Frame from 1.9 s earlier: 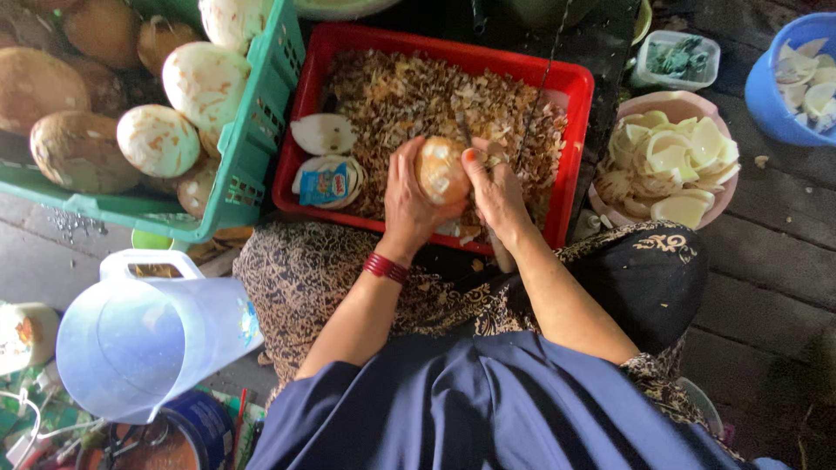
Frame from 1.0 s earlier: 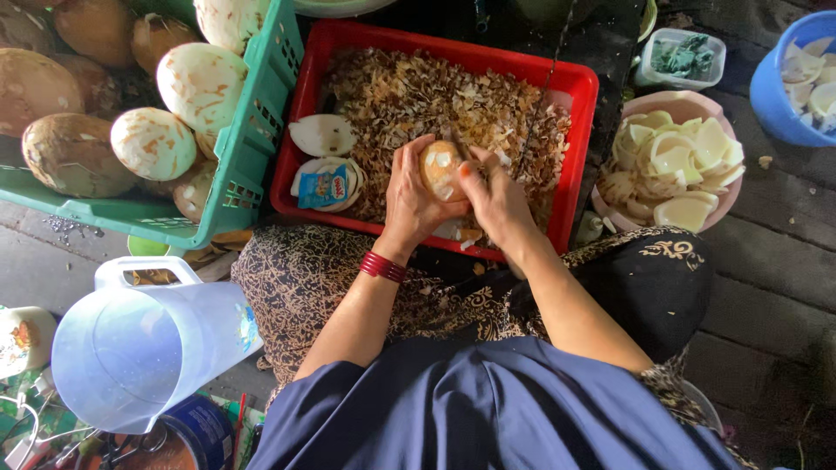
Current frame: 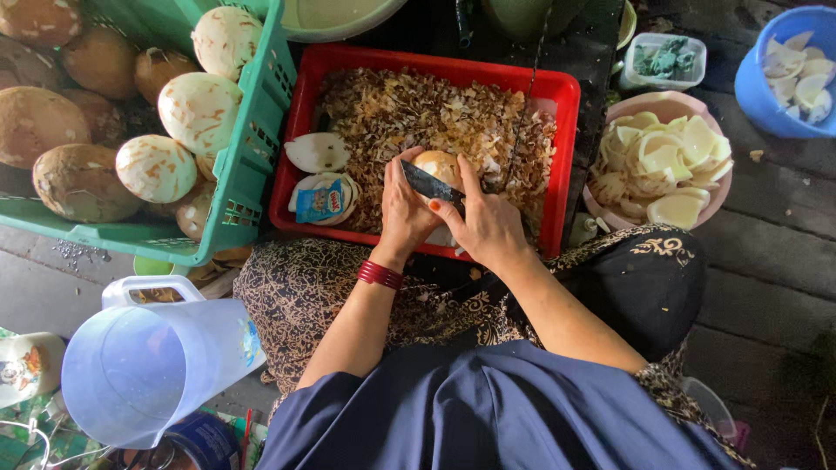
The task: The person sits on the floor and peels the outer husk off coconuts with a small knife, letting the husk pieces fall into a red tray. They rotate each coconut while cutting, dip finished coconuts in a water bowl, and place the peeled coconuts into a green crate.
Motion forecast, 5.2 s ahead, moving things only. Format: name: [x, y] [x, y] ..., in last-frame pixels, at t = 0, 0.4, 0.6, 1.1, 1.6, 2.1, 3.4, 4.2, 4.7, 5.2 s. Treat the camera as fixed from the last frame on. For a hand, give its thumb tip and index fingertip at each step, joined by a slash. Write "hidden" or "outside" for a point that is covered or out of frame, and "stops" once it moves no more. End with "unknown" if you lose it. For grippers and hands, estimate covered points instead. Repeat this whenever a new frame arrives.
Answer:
small tan coconut: [436, 172] [437, 181] [438, 182] [436, 184] [435, 189] [437, 177] [436, 177] [438, 177] [436, 186] [434, 168]
wooden-handled knife with dark blade: [449, 195] [454, 155] [450, 154] [466, 172] [449, 171] [438, 177] [449, 197] [451, 195] [454, 160] [445, 186]
left hand: [457, 196]/[418, 150] [466, 207]/[421, 153] [467, 212]/[422, 152] [465, 218]/[423, 152] [464, 213]/[424, 153] [459, 201]/[420, 150] [460, 218]/[429, 150] [465, 217]/[427, 150] [464, 220]/[423, 150] [455, 196]/[418, 148]
right hand: [434, 202]/[464, 156] [443, 166]/[470, 153] [452, 162]/[458, 150] [455, 185]/[464, 158] [443, 180]/[462, 163] [438, 186]/[461, 158] [439, 207]/[462, 151] [438, 203]/[464, 156] [452, 166]/[463, 156] [429, 195]/[457, 154]

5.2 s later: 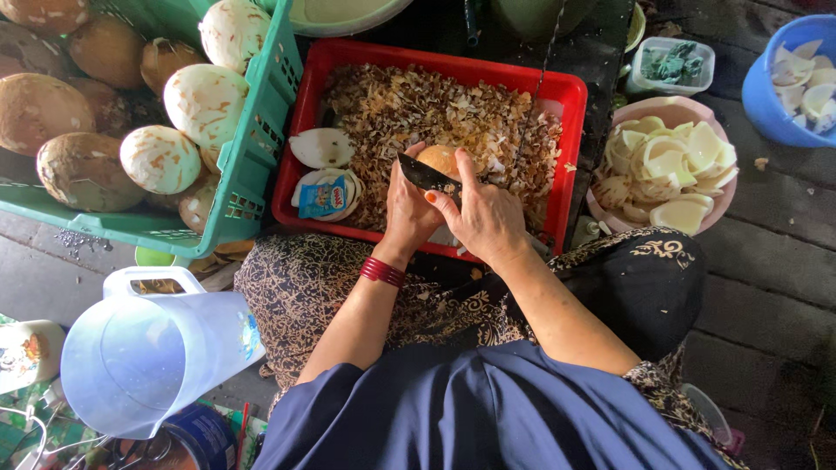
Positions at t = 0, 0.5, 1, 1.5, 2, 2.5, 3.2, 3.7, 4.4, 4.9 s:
small tan coconut: [438, 167] [439, 173] [449, 183] [439, 183] [441, 184] [446, 189] [438, 184] [437, 175] [436, 182] [438, 174]
wooden-handled knife with dark blade: [448, 185] [451, 193] [481, 174] [481, 185] [452, 163] [484, 186] [494, 210] [440, 200] [448, 171] [436, 174]
left hand: [458, 196]/[423, 146] [462, 200]/[424, 147] [468, 214]/[441, 155] [464, 222]/[422, 144] [472, 219]/[431, 150] [469, 229]/[422, 147] [461, 224]/[424, 152] [458, 213]/[419, 149] [465, 218]/[423, 146] [459, 202]/[423, 146]
right hand: [432, 194]/[462, 153] [441, 196]/[468, 154] [474, 145]/[469, 155] [468, 167]/[465, 173] [456, 173]/[474, 162] [478, 171]/[471, 169] [484, 166]/[462, 168] [434, 211]/[472, 156] [453, 188]/[472, 149] [436, 188]/[468, 151]

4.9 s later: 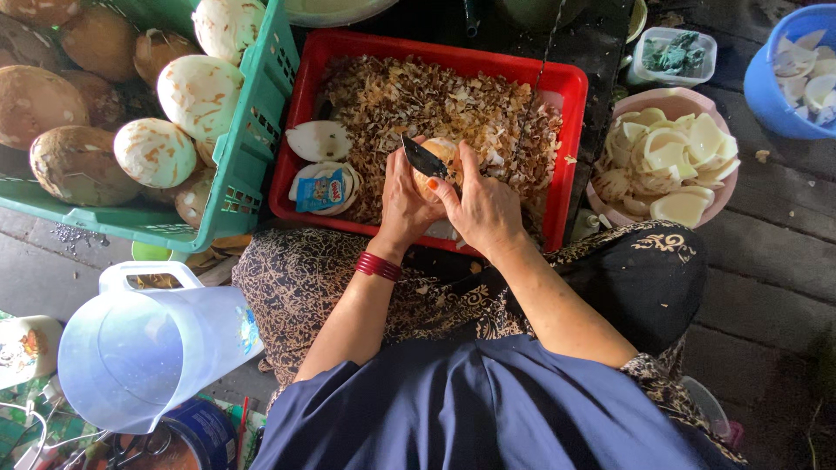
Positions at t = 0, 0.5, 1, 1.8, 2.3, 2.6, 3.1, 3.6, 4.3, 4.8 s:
small tan coconut: [436, 167] [435, 173] [434, 176] [437, 168] [439, 167] [441, 176] [435, 177] [438, 176] [432, 180] [444, 184]
wooden-handled knife with dark blade: [435, 167] [487, 206] [459, 157] [443, 190] [447, 192] [465, 139] [502, 135] stops
slim black-handled peeler: hidden hidden hidden hidden hidden hidden hidden [488, 176] [476, 122] [450, 135]
left hand: [458, 195]/[421, 139] [465, 211]/[419, 141] [464, 205]/[422, 142] [460, 198]/[424, 141] [460, 196]/[419, 144] [467, 209]/[428, 146] [452, 220]/[406, 151] [451, 217]/[409, 143] [451, 216]/[407, 139] [468, 222]/[424, 151]
right hand: [435, 181]/[467, 144] [480, 148]/[461, 161] [450, 164]/[461, 142] [431, 199]/[469, 148] [438, 197]/[470, 154] [466, 150]/[475, 159] [501, 198]/[501, 178] [504, 195]/[507, 163] [486, 160]/[482, 148] [464, 155]/[454, 156]

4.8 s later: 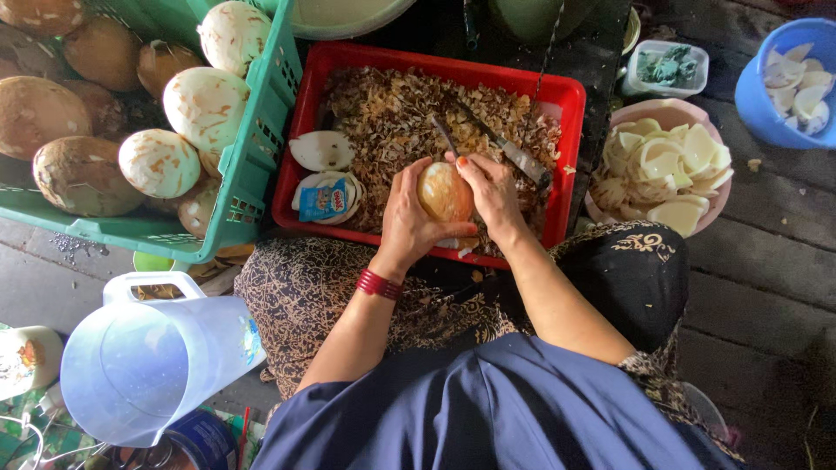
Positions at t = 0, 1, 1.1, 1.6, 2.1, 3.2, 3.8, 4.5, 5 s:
slim black-handled peeler: [451, 145] [437, 152] [456, 146] [415, 162] hidden [457, 159] [421, 155] [464, 155] [422, 153]
left hand: [469, 231]/[426, 160] [468, 220]/[436, 162] [466, 224]/[438, 162] [470, 223]/[439, 170] [462, 224]/[423, 155] [467, 232]/[443, 165] stops
right hand: [464, 164]/[454, 165] [451, 174]/[450, 164] [449, 171]/[447, 170] [449, 176]/[447, 161] [464, 178]/[459, 173] [466, 161]/[457, 163] [455, 177]/[454, 169] [475, 166]/[467, 173] [446, 172]/[443, 167]

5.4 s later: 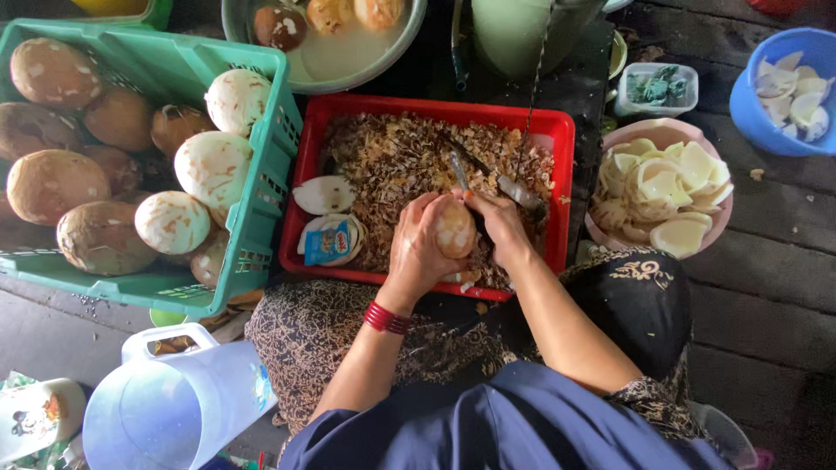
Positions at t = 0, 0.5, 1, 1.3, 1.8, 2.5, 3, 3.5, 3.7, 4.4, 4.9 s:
small tan coconut: [453, 228] [447, 223] [448, 222] [447, 221] [447, 221] [449, 224] [450, 222] [439, 217] [449, 223] [451, 224] [444, 222]
slim black-handled peeler: [461, 179] [462, 178] [461, 176] [460, 176] [460, 174] [460, 174] [454, 173] [422, 217] [452, 176] [456, 177] [460, 176]
left hand: [470, 261]/[448, 194] [474, 251]/[432, 193] [476, 249]/[433, 191] [476, 249]/[434, 191] [476, 248]/[433, 191] [472, 252]/[436, 190] [474, 252]/[436, 188] [450, 240]/[436, 189] [471, 251]/[439, 196] [468, 255]/[445, 195] [462, 239]/[436, 190]
right hand: [470, 192]/[460, 192] [465, 195]/[455, 193] [464, 193]/[454, 193] [464, 193]/[454, 192] [463, 193]/[452, 192] [465, 191]/[451, 186] [465, 194]/[451, 189] [455, 208]/[451, 207] [455, 195]/[442, 200] [465, 196]/[453, 191] [444, 199]/[439, 200]

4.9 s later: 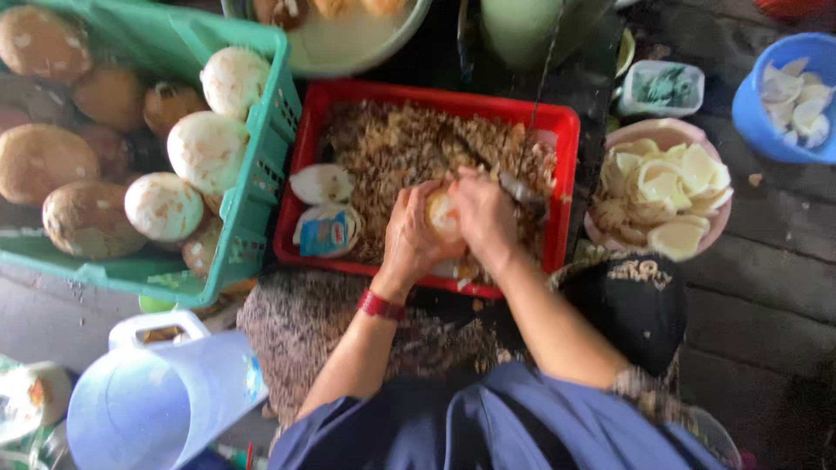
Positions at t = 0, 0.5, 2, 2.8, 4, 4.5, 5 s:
slim black-handled peeler: [461, 169] [464, 168] [443, 170] [411, 179] [453, 161] [412, 177] [418, 207]
left hand: [461, 234]/[436, 182] [464, 244]/[439, 184] [460, 251]/[429, 189] [463, 237]/[431, 179] [459, 240]/[437, 188] [460, 231]/[442, 183] [464, 227]/[442, 179]
right hand: [444, 193]/[439, 193] [464, 196]/[456, 191] [441, 187]/[440, 185] [444, 200]/[445, 187] [448, 189]/[443, 198] [443, 198]/[444, 189] [445, 213]/[445, 199]

